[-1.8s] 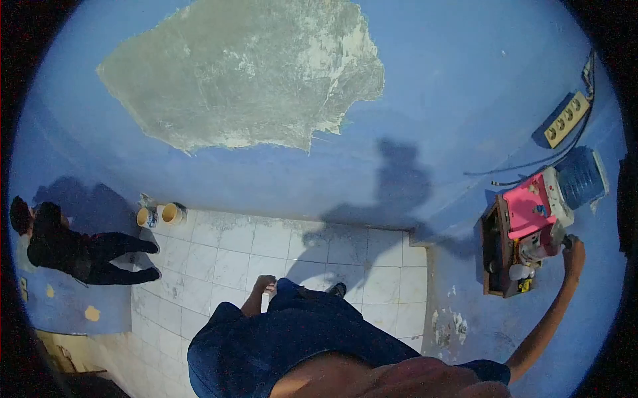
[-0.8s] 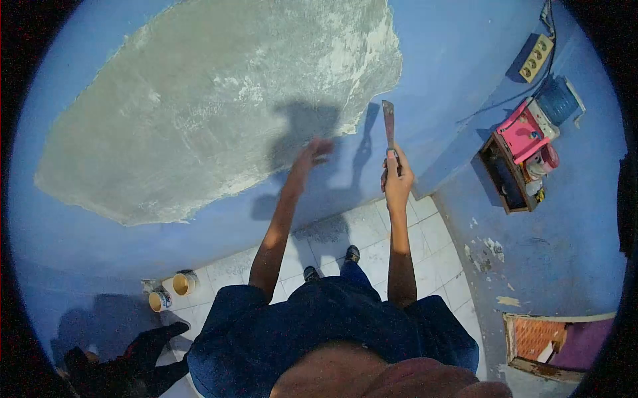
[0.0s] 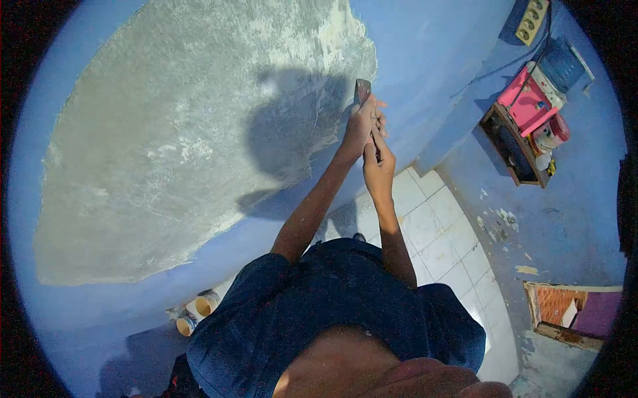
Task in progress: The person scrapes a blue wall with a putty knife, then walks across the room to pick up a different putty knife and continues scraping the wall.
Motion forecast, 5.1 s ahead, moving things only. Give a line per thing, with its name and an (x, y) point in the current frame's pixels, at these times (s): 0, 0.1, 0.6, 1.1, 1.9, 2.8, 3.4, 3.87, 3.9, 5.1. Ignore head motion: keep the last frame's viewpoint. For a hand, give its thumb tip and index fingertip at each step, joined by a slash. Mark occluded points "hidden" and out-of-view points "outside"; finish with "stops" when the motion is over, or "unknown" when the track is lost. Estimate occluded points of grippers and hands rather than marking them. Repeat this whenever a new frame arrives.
metal putty knife with dark handle: (368, 111) (369, 109) (364, 114) (365, 112) (584, 236) (605, 280) (581, 212) (373, 115) (372, 116) (363, 118)

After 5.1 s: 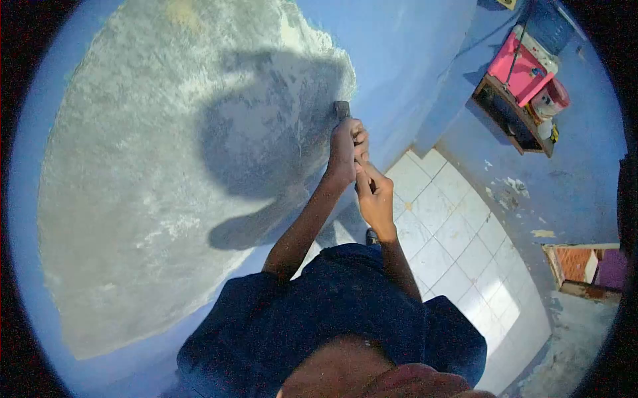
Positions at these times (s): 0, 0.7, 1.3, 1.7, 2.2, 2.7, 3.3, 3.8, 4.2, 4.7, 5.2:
metal putty knife with dark handle: (351, 139) (354, 138) (354, 141) (351, 146) (355, 135) (348, 143) (354, 132) (359, 129) (354, 134) (355, 127) (361, 126)
left hand: (363, 113)/(361, 126) (361, 116)/(360, 127) (362, 120)/(355, 137) (344, 128)/(349, 142) (347, 115)/(359, 129) (343, 118)/(352, 134) (343, 107)/(352, 128) (346, 114)/(354, 132) (345, 109)/(356, 134) (343, 108)/(352, 122) (347, 111)/(357, 124)
right hand: (363, 164)/(359, 166) (369, 162)/(364, 164) (365, 168)/(360, 166) (363, 172)/(358, 180) (363, 161)/(357, 162) (363, 166)/(355, 168) (365, 162)/(356, 161) (368, 165)/(360, 166) (367, 167)/(359, 166) (367, 161)/(360, 156) (369, 164)/(364, 159)

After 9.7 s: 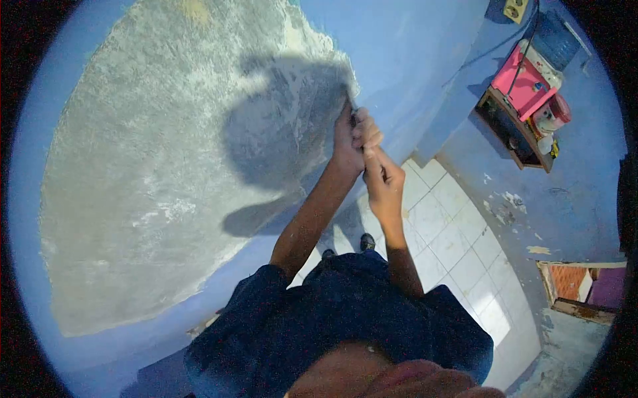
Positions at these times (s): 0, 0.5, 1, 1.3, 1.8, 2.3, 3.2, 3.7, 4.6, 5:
metal putty knife with dark handle: (358, 123) (359, 128) (358, 130) (380, 131) (390, 223) (382, 302) (319, 186) (310, 183) (311, 184) (331, 174)
left hand: (342, 100)/(354, 116) (351, 108)/(358, 119) (352, 110)/(357, 121) (369, 140)/(379, 142) (284, 267)/(288, 270) (270, 274)/(276, 277) (299, 173)/(328, 181) (311, 158)/(312, 170) (312, 161)/(316, 178) (324, 156)/(339, 165)
right hand: (368, 155)/(362, 151) (368, 154)/(363, 158) (366, 155)/(363, 145) (387, 147)/(387, 136) (391, 229)/(396, 228) (381, 302)/(378, 307) (317, 206)/(323, 192) (313, 206)/(311, 200) (319, 207)/(316, 211) (333, 198)/(328, 197)

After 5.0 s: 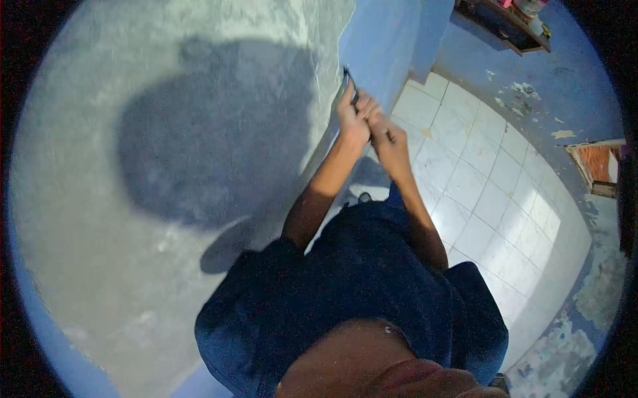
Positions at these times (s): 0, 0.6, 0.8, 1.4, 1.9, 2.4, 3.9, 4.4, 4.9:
metal putty knife with dark handle: (359, 101) (344, 155) (341, 158) (358, 70) (359, 44) (365, 16) outside (372, 6) (381, 5)
left hand: (343, 86)/(363, 89) (326, 147)/(354, 148) (327, 139)/(361, 142) (325, 183)/(345, 178) (316, 143)/(337, 132) outside outside outside outside
right hand: (373, 126)/(365, 127) (354, 171)/(348, 160) (350, 173)/(345, 163) (368, 96)/(357, 90) (371, 67)/(367, 57) (385, 40)/(384, 34) (397, 23)/(409, 47) (402, 22)/(416, 47) (405, 16)/(423, 40)

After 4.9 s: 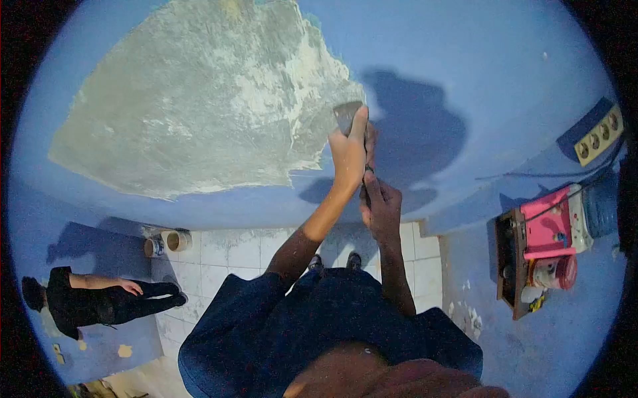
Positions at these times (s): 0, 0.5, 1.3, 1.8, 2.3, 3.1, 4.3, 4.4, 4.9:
metal putty knife with dark handle: (360, 144) (364, 143) (353, 118) (354, 117) (350, 124) (346, 138) (354, 144) (354, 131) (358, 134)
left hand: (362, 103)/(371, 131) (367, 100)/(376, 129) (360, 91)/(365, 120) (359, 94)/(362, 126) (359, 93)/(365, 115) (353, 91)/(360, 121) (365, 103)/(365, 130) stops
right hand: (371, 168)/(365, 193) (374, 164)/(370, 193) (362, 160)/(356, 187) (359, 164)/(354, 190) (358, 167)/(352, 192) (354, 163)/(349, 188) (360, 169)/(354, 195) (361, 165)/(354, 191) (362, 173)/(357, 198)

